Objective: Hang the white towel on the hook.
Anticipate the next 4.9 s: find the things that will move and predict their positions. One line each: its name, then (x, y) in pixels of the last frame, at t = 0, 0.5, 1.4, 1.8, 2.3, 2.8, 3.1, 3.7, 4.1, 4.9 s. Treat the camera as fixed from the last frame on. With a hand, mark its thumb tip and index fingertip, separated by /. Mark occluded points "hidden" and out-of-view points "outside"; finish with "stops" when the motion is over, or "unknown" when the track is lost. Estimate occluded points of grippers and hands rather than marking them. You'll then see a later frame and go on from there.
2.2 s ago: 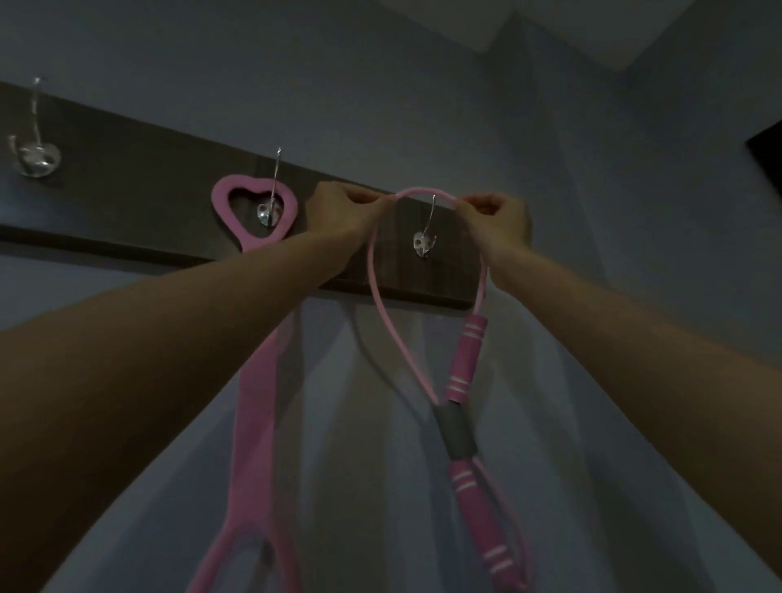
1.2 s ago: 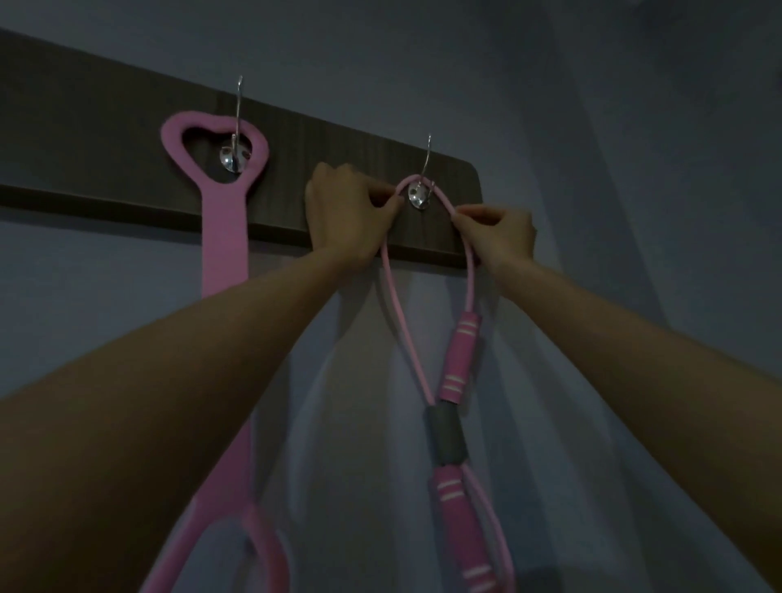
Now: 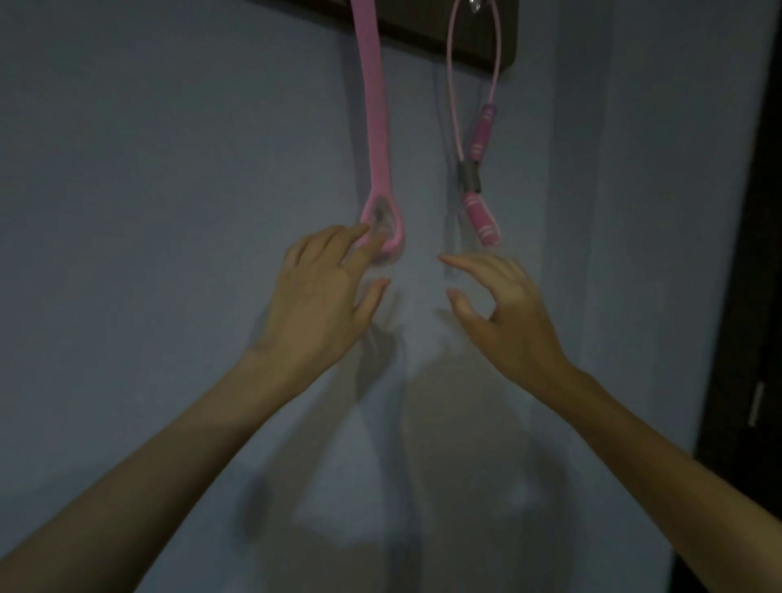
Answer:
left hand: (379, 280)/(372, 236) (346, 573)/(337, 481) outside outside outside outside outside outside outside outside
right hand: (452, 289)/(442, 256) outside/(477, 524) outside outside outside outside outside outside outside outside

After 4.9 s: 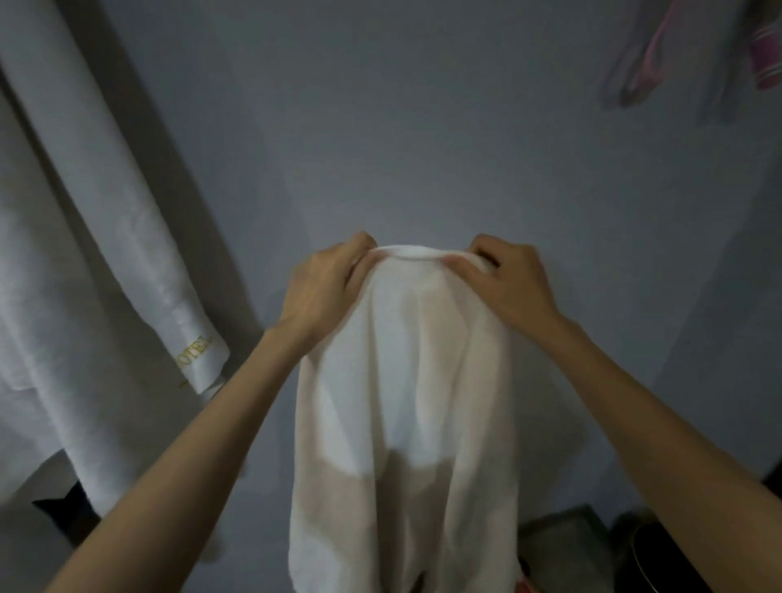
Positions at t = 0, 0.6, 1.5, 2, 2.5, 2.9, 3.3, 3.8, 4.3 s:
white towel: (407, 428) (421, 423) (426, 305) (316, 57) outside outside outside outside outside
left hand: (375, 253)/(370, 264) (373, 293)/(348, 309) (390, 68)/(380, 105) outside outside outside outside outside outside
right hand: (452, 256)/(478, 274) (464, 262)/(501, 274) (458, 85)/(481, 114) outside outside outside outside outside outside

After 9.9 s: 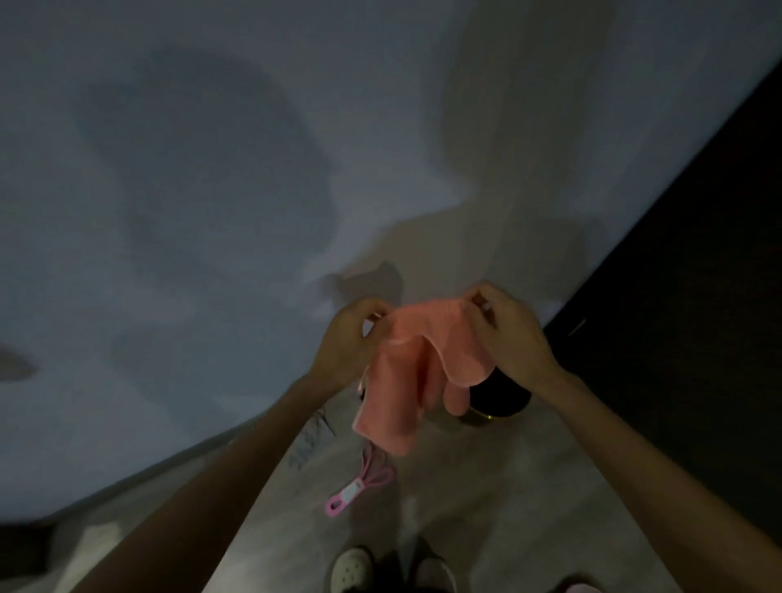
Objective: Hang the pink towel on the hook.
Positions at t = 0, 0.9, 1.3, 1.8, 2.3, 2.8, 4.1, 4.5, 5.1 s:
pink towel: (418, 367) (384, 340) (340, 372) (379, 327) (352, 556) hidden hidden hidden hidden
left hand: (390, 319)/(395, 318) (280, 144)/(278, 148) outside/(249, 8) (192, 29)/(250, 69) (256, 248)/(159, 60) unknown
right hand: (467, 304)/(466, 307) (439, 128)/(434, 133) (440, 81)/(467, 36) (422, 199)/(425, 198) (138, 23)/(164, 69) outside unknown

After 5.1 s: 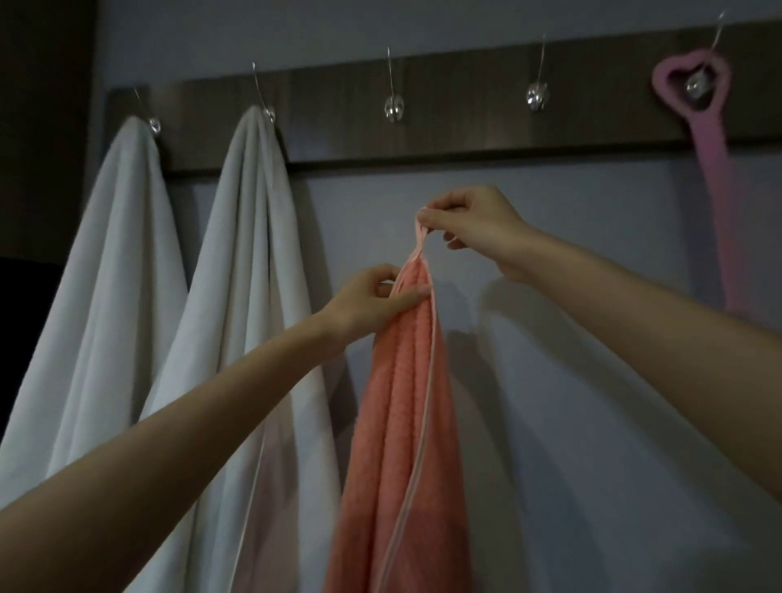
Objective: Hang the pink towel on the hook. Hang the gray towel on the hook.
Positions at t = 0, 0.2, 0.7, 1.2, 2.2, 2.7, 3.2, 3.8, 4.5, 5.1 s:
pink towel: (403, 446) (378, 375) (379, 295) (394, 286) (394, 299) (388, 328) (377, 329) (361, 383) stops
left hand: (431, 287)/(419, 287) (399, 236)/(391, 233) (378, 148)/(376, 153) (381, 151)/(385, 160) (387, 189)/(389, 186) (388, 264)/(375, 227) (394, 366)/(386, 323) outside/(388, 504) outside outside
right hand: (419, 214)/(418, 214) (402, 161)/(403, 162) (384, 91)/(386, 84) (392, 90)/(397, 84) (386, 118)/(393, 108) (408, 235)/(413, 200) (410, 369)/(405, 330) outside/(470, 555) unknown

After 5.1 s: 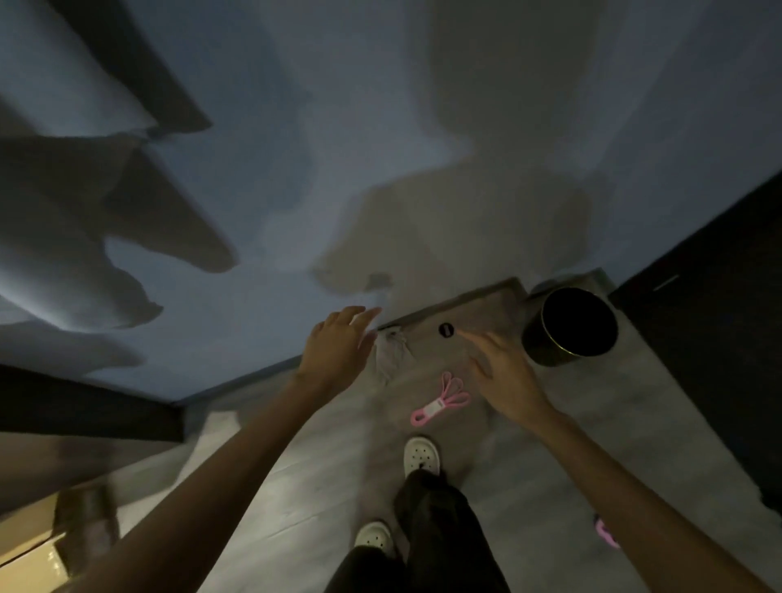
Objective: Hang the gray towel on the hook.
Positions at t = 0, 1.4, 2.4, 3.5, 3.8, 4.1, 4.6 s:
gray textured towel: (391, 351) (392, 353) (443, 256) (439, 190) (332, 49) outside hidden
left hand: (374, 330)/(377, 302) (383, 370)/(383, 366) (402, 227)/(400, 218) (374, 36)/(358, 55) outside unknown
right hand: (472, 360)/(460, 333) (404, 359)/(406, 356) (444, 209)/(443, 211) (566, 7)/(573, 12) outside unknown

